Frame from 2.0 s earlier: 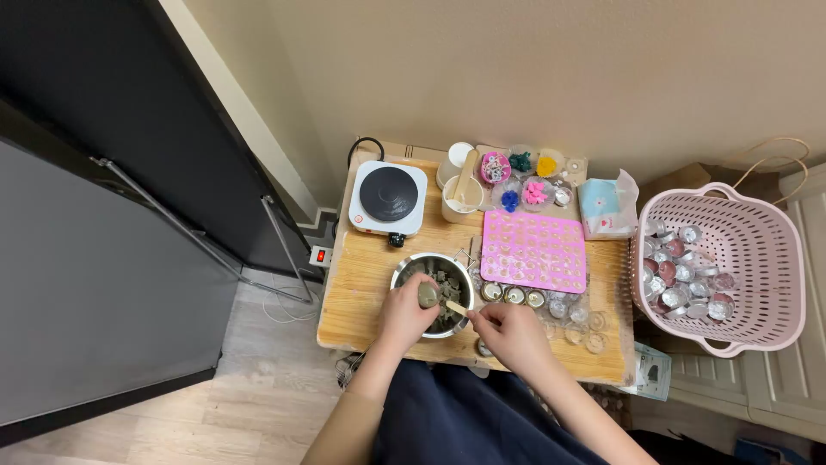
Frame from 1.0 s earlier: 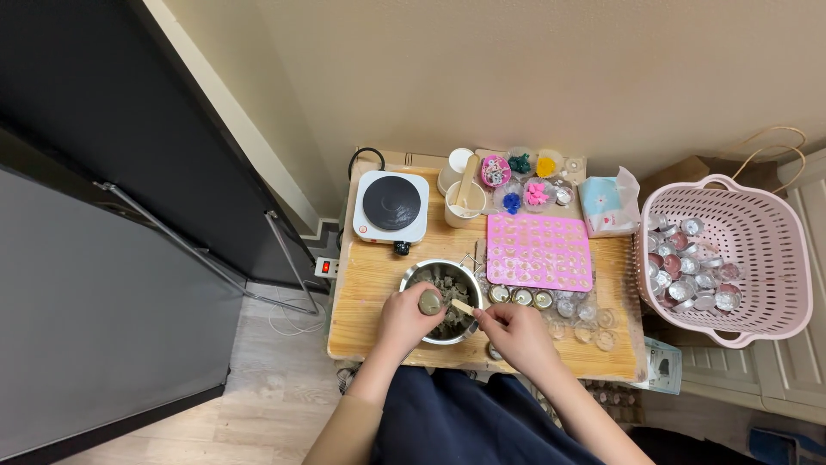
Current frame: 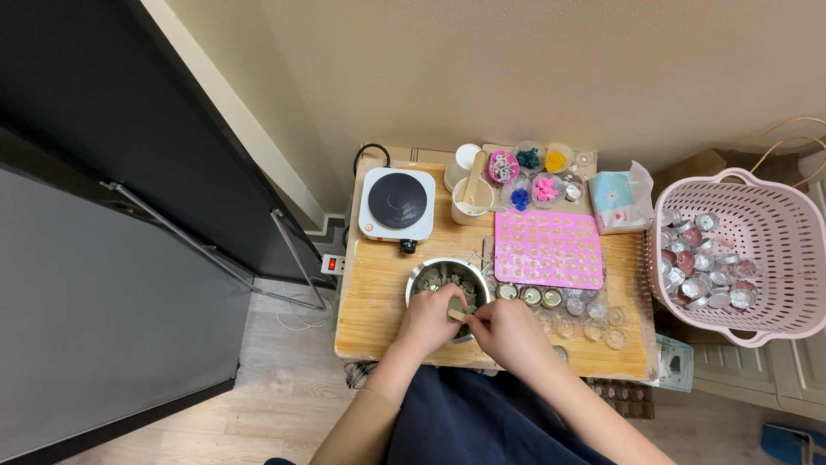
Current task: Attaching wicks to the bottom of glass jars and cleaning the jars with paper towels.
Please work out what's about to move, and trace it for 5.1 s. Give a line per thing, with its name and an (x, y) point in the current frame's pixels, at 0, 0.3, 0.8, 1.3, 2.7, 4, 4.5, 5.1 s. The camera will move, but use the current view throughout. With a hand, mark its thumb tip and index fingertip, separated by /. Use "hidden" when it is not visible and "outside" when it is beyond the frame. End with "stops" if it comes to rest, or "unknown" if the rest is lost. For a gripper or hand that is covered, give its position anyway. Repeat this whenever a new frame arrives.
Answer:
small glass candle jar: (454, 309) (454, 308) (453, 307) (450, 304) (443, 299) (438, 303) (443, 308) (450, 311)
left hand: (465, 317)/(463, 304) (467, 317)/(461, 304) (467, 313)/(463, 303) (464, 311)/(460, 300) (461, 316)/(448, 291) (452, 316)/(446, 296) (453, 321)/(453, 306) (452, 323)/(457, 311)
right hand: (469, 321)/(478, 327) (465, 318)/(473, 322) (463, 316)/(474, 322) (460, 313)/(466, 319) (457, 305)/(458, 322) (471, 317)/(476, 318) (476, 328)/(480, 331) (474, 328)/(481, 335)

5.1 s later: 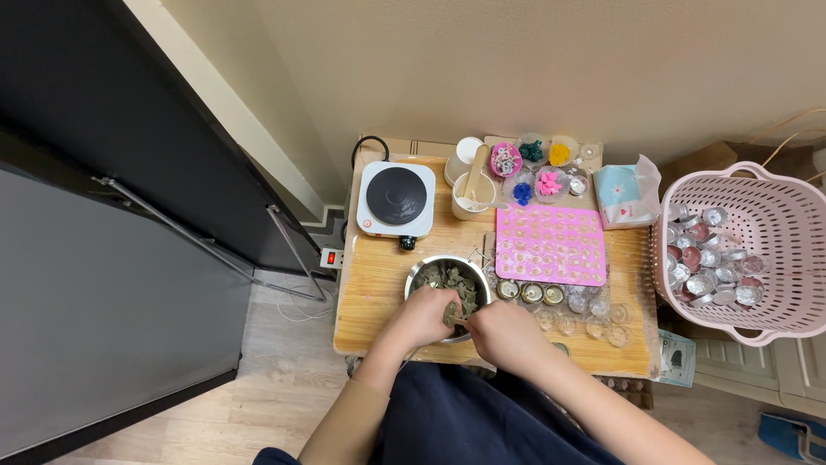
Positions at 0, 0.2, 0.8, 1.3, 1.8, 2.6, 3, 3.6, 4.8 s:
left hand: (452, 325)/(457, 312) (448, 322)/(454, 311) (452, 319)/(454, 309) (446, 328)/(451, 311) (461, 320)/(459, 305) (450, 322)/(451, 295) (450, 318)/(449, 294) (448, 321)/(445, 292) (444, 317)/(443, 301)
right hand: (474, 331)/(482, 337) (468, 328)/(477, 333) (461, 326)/(467, 328) (461, 326)/(466, 325) (460, 315)/(464, 320) (458, 316)/(457, 331) (460, 315)/(460, 330) (465, 314)/(463, 328) (457, 321)/(458, 336)

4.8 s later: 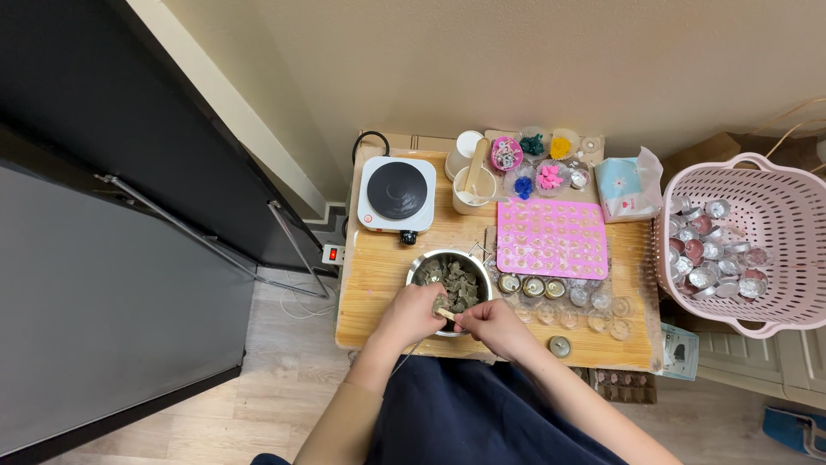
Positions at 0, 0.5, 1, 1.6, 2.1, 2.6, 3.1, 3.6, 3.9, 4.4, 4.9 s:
wooden craft stick: (447, 314) (445, 303) (449, 313) (451, 314) (449, 314) (449, 303) (452, 302) (456, 298) (449, 309) (447, 313) (452, 304)
left hand: (443, 314)/(443, 298) (458, 317)/(446, 305) (444, 324)/(447, 308) (454, 324)/(447, 298) (445, 326)/(433, 298) (438, 323)/(427, 297) (443, 320)/(443, 288) (445, 320)/(447, 286) (445, 320)/(447, 284) (444, 321)/(448, 285) (433, 314)/(436, 281)
right hand: (456, 318)/(457, 332) (454, 309)/(453, 321) (459, 318)/(463, 321) (458, 316)/(459, 328) (456, 313)/(453, 328) (462, 311)/(455, 319) (464, 311)/(462, 309) (469, 305)/(469, 304) (462, 317)/(459, 325) (463, 316)/(458, 333) (466, 310)/(458, 323)

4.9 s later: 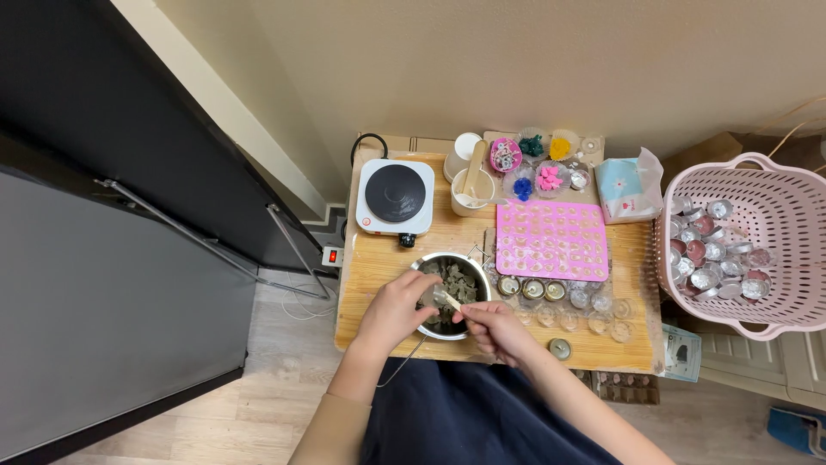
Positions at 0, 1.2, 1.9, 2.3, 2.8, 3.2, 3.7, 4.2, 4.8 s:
wooden craft stick: (453, 302) (474, 284) (471, 288) (477, 301) (485, 312) (517, 307) (628, 330) (598, 340) (581, 342)
small glass candle jar: (435, 297) (438, 293) (429, 290) (432, 288) (458, 295) (473, 291) hidden hidden (519, 318)
left hand: (435, 312)/(437, 279) (444, 314)/(439, 280) (432, 305)/(433, 276) (439, 306)/(441, 275) (459, 314)/(464, 281) (477, 309)/(480, 276) (535, 329)/(552, 307) (538, 331)/(551, 305) (482, 290)/(488, 269)
right hand: (467, 308)/(459, 321) (488, 297)/(486, 295) (486, 298)/(485, 296) (485, 309)/(495, 315) (497, 324)/(509, 333) (524, 324)/(521, 337) (623, 344)/(602, 363) (592, 353)/(581, 348) (549, 354)/(568, 338)

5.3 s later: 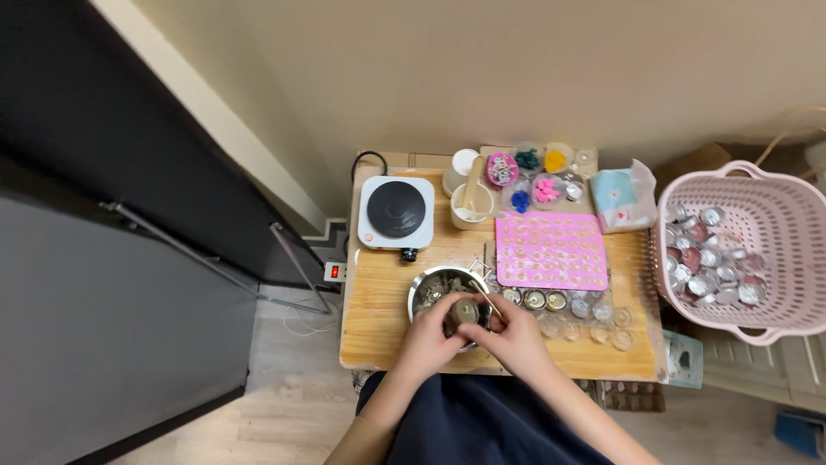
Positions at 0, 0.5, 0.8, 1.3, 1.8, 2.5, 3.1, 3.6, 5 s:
wooden craft stick: (488, 301) (458, 318) (461, 320) (459, 329) (461, 329) (459, 324) (459, 334) (461, 321) (456, 315)
small glass candle jar: (465, 314) (443, 310) (443, 314) (446, 322) (451, 323) (452, 316) (454, 329) (452, 310) (450, 305)
left hand: (469, 330)/(467, 295) (456, 326)/(456, 301) (461, 326)/(458, 307) (460, 331)/(455, 323) (470, 331)/(461, 324) (473, 324)/(462, 317) (464, 342)/(467, 331) (474, 322)/(464, 312) (463, 316)/(458, 303)
right hand: (468, 328)/(477, 303) (474, 325)/(484, 331) (477, 329)/(485, 330) (468, 336)/(480, 339) (470, 333)/(480, 338) (468, 329)/(474, 333) (466, 336)/(476, 342) (468, 326)/(475, 333) (463, 324)/(470, 331)

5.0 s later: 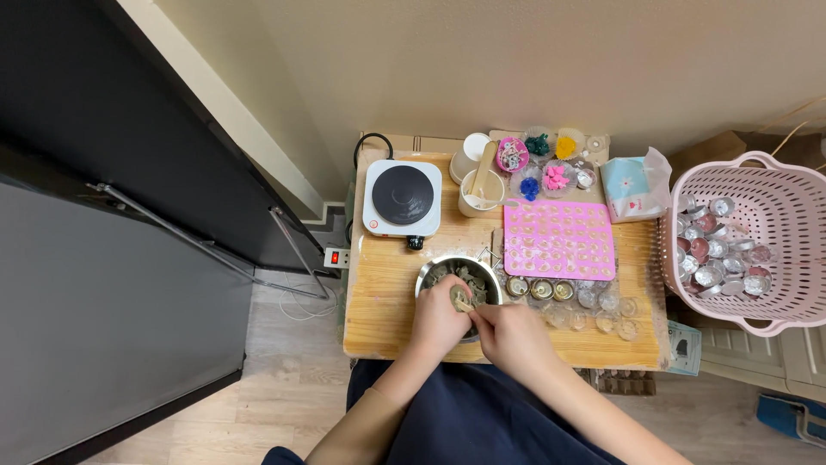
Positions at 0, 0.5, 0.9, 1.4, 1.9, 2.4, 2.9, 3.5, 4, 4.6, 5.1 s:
small glass candle jar: (460, 297) (460, 302) (463, 307) (454, 305) (447, 297) (449, 302) (457, 316) (456, 310) (451, 304) (446, 296) (454, 302)
left hand: (471, 308)/(467, 295) (473, 313)/(466, 301) (474, 317)/(470, 306) (463, 309)/(459, 299) (460, 303)/(455, 294) (463, 311)/(456, 299) (454, 327)/(460, 310) (478, 314)/(468, 308) (462, 325)/(456, 293) (446, 310)/(442, 278) (458, 319)/(462, 291)
right hand: (473, 317)/(479, 324) (472, 320)/(475, 325) (472, 322)/(475, 325) (463, 316)/(473, 318) (469, 316)/(472, 332) (469, 320)/(473, 335) (476, 321)/(480, 325) (466, 315)/(472, 324) (470, 305)/(474, 325) (486, 303)/(487, 313) (489, 317)/(489, 311)

